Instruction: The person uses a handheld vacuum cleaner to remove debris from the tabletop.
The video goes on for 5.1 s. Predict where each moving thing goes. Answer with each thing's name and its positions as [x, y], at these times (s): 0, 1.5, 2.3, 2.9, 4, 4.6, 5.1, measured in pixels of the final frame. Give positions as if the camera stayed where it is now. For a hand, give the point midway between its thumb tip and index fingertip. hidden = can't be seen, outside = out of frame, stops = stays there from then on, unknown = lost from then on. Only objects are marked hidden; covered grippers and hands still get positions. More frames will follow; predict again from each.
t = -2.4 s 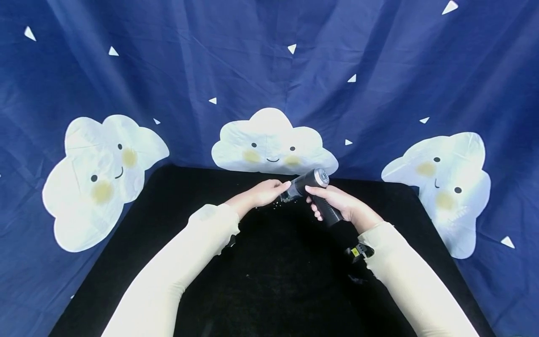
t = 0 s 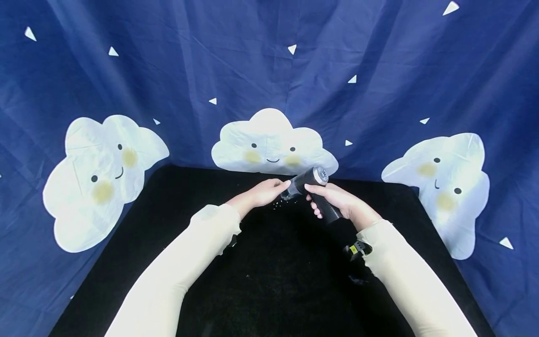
black handheld vacuum cleaner: [307, 182] [316, 178] [315, 179] [319, 178] stops
left hand: [287, 185] [298, 181] [299, 182] [302, 183] [306, 180] stops
right hand: [305, 194] [317, 192] [317, 192] [321, 193] stops

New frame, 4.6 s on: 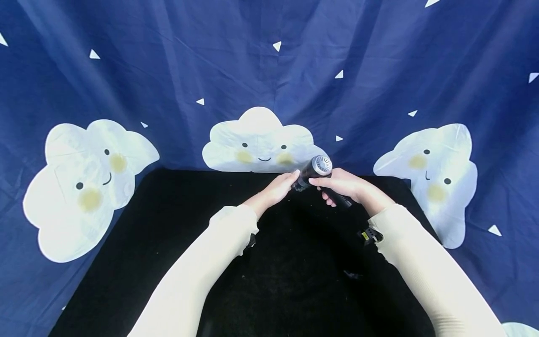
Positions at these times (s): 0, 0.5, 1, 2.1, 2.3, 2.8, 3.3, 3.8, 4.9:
left hand: [298, 177] [296, 176] [296, 178] [303, 176] [303, 175] [300, 168] [299, 166] [293, 165] [296, 163]
right hand: [314, 187] [313, 187] [313, 188] [319, 188] [320, 187] [312, 183] [311, 182] [301, 182] [302, 182]

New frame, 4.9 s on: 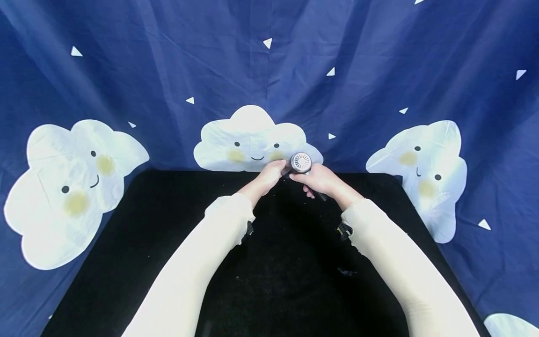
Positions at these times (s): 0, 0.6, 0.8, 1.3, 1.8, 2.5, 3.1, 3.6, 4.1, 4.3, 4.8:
black handheld vacuum cleaner: [296, 168] [300, 166] [301, 167] [301, 167] [304, 167] [310, 175] [305, 175] [301, 181] [307, 185] [310, 185] [318, 188]
left hand: [289, 162] [292, 163] [293, 162] [292, 163] [293, 163] [296, 174] [291, 173] [287, 177] [291, 180] [294, 180] [300, 182]
right hand: [295, 181] [301, 181] [301, 180] [301, 181] [303, 182] [309, 187] [304, 187] [299, 192] [305, 196] [308, 197] [316, 200]

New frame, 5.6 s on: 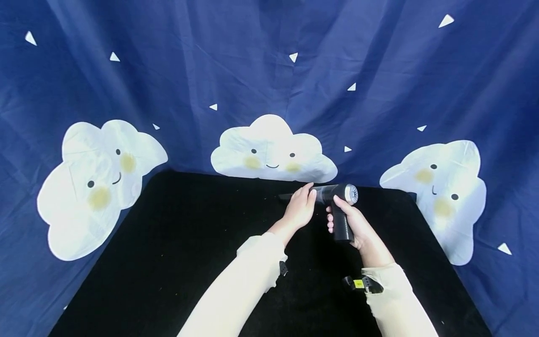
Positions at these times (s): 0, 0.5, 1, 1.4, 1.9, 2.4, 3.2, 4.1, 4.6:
black handheld vacuum cleaner: [332, 195] [326, 195] [324, 195] [317, 195] [314, 194] [303, 190] [315, 190] [330, 190] [337, 188]
left hand: [313, 187] [309, 186] [306, 187] [300, 187] [296, 187] [286, 182] [297, 192] [313, 196] [320, 194]
right hand: [330, 205] [324, 203] [322, 203] [316, 202] [312, 202] [301, 198] [315, 200] [332, 202] [339, 199]

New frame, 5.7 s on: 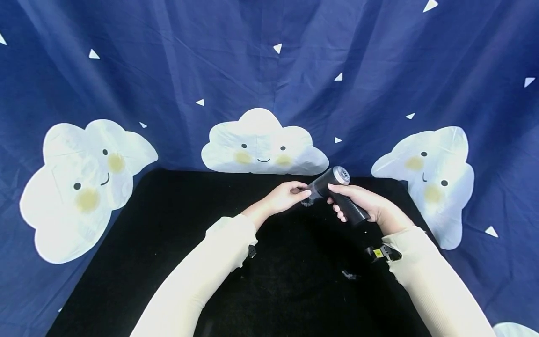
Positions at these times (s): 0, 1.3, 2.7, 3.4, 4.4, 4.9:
black handheld vacuum cleaner: [325, 183] [334, 185] [345, 180] [343, 180] [353, 184] [357, 187]
left hand: [309, 191] [317, 195] [329, 187] [329, 183] [339, 192] [342, 195]
right hand: [328, 195] [339, 197] [349, 193] [347, 194] [358, 199] [362, 202]

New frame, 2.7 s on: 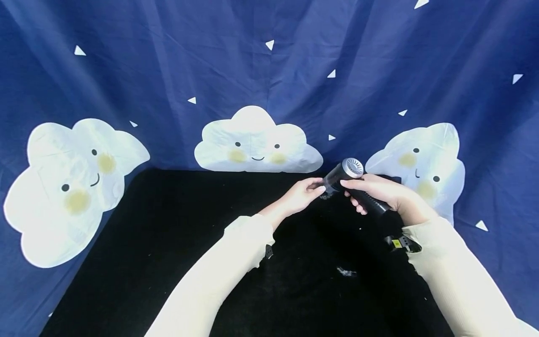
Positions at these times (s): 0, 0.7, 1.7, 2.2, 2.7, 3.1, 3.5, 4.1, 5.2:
black handheld vacuum cleaner: [339, 178] [337, 178] [347, 182] [351, 184] [342, 185] [335, 188] [327, 190] [307, 193] [292, 196]
left hand: [323, 184] [323, 181] [333, 189] [336, 193] [327, 195] [317, 198] [307, 197] [287, 197] [271, 196]
right hand: [343, 191] [341, 191] [352, 196] [356, 199] [350, 201] [343, 202] [334, 202] [313, 207] [295, 209]

